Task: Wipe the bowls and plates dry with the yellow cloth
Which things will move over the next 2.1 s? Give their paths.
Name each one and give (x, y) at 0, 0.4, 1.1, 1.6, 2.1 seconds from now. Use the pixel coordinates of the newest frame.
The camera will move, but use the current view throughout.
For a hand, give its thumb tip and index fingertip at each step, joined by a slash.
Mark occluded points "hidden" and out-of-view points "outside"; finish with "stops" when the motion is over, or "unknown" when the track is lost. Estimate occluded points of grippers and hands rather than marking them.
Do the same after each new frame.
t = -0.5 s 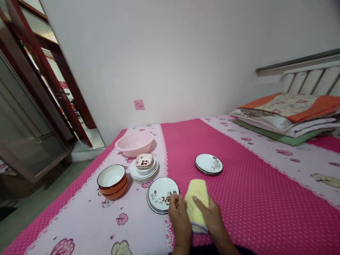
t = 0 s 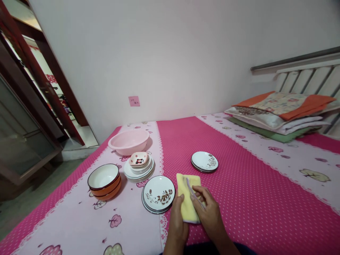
yellow cloth: (189, 198) (194, 199) (199, 205) (198, 205) (208, 203)
left hand: (184, 193)/(187, 187) (188, 194)/(187, 187) (193, 201)/(191, 196) (193, 200)/(191, 198) unknown
right hand: (193, 195)/(192, 188) (206, 191)/(205, 186) (210, 195)/(209, 193) (208, 196)/(208, 188) (189, 205)/(191, 194)

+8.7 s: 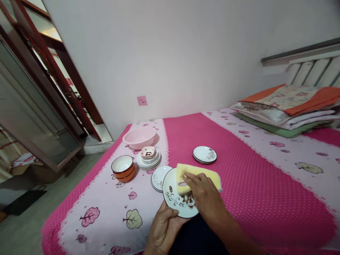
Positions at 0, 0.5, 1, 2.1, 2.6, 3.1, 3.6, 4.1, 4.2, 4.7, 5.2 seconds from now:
yellow cloth: (198, 178) (215, 200) (196, 189) (206, 216) (223, 187) (199, 195) (211, 199) (196, 192) (196, 197) (211, 197) (231, 193)
white floral plate with dark rim: (182, 193) (180, 191) (185, 199) (185, 198) (182, 194) (186, 198) (190, 199) (195, 208) (193, 206) (184, 203) (183, 208)
left hand: (178, 212)/(175, 181) (174, 204)/(174, 182) (168, 196)/(182, 187) (166, 190)/(181, 187) (163, 191)/(176, 186) (168, 194)/(182, 187) (171, 196)/(184, 188) (179, 198)/(191, 193) (176, 196)/(189, 193) (170, 194)/(179, 191) (162, 193)/(176, 189)
right hand: (194, 186)/(182, 178) (216, 187)/(212, 185) (198, 191)/(190, 176) (210, 225)/(200, 236) (229, 176)/(226, 172) (200, 193)/(197, 187) (209, 188)/(209, 188) (199, 199)/(185, 192) (198, 203)/(182, 199) (206, 207)/(205, 216) (239, 185)/(232, 182)

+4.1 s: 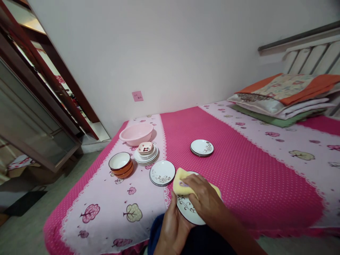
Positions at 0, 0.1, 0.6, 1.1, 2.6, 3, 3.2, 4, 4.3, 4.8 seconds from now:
yellow cloth: (192, 184) (192, 189) (207, 188) (226, 183) (184, 211) (203, 194) (212, 186) (214, 198) (212, 201) (205, 199)
white floral plate with dark rim: (191, 199) (189, 198) (181, 195) (180, 200) (177, 200) (180, 207) (181, 210) (179, 208) stops
left hand: (176, 191)/(187, 186) (173, 189)/(186, 186) (167, 187)/(176, 184) (160, 187)/(173, 182) (161, 182)/(176, 178) (162, 184)/(176, 181) (163, 184)/(176, 183) (158, 183)/(171, 180) (159, 183)/(171, 180) (162, 184)/(174, 183)
right hand: (195, 191)/(181, 185) (194, 195)/(178, 192) (202, 198)/(201, 206) (233, 175)/(227, 172) (187, 225)/(173, 230) unknown

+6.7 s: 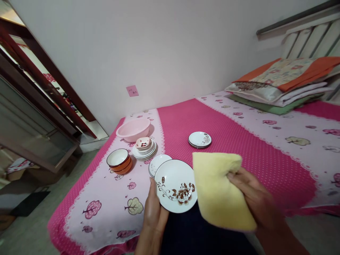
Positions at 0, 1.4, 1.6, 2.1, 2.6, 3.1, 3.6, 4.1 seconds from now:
yellow cloth: (220, 190) (199, 173) (189, 174) (180, 194) (205, 195) (222, 179) (212, 198) (214, 207)
white floral plate with dark rim: (176, 186) (185, 186) (184, 188) (184, 187) (180, 191) (182, 190) (183, 193) (186, 196)
left hand: (155, 176)/(164, 169) (166, 176)/(175, 168) (166, 176)/(175, 169) (161, 178)/(175, 173) (161, 178)/(172, 171) (158, 177)/(170, 169) (159, 178)/(172, 171) (163, 180)/(173, 175)
right hand: (225, 172)/(215, 168) (201, 167)/(199, 159) (192, 173)/(185, 164) (183, 201)/(169, 198) (205, 197)/(195, 201) (223, 166)/(221, 168) (202, 174)/(196, 175) (197, 183)/(194, 178)

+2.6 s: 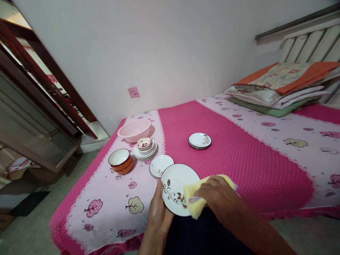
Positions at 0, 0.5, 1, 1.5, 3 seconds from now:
yellow cloth: (205, 193) (221, 178) (211, 197) (213, 205) (181, 202)
white floral plate with dark rim: (181, 190) (182, 189) (184, 192) (186, 194) hidden
right hand: (205, 195)/(195, 199) (222, 165)/(221, 168) (202, 173)/(196, 174) (197, 181)/(194, 177) (188, 213)/(174, 204)

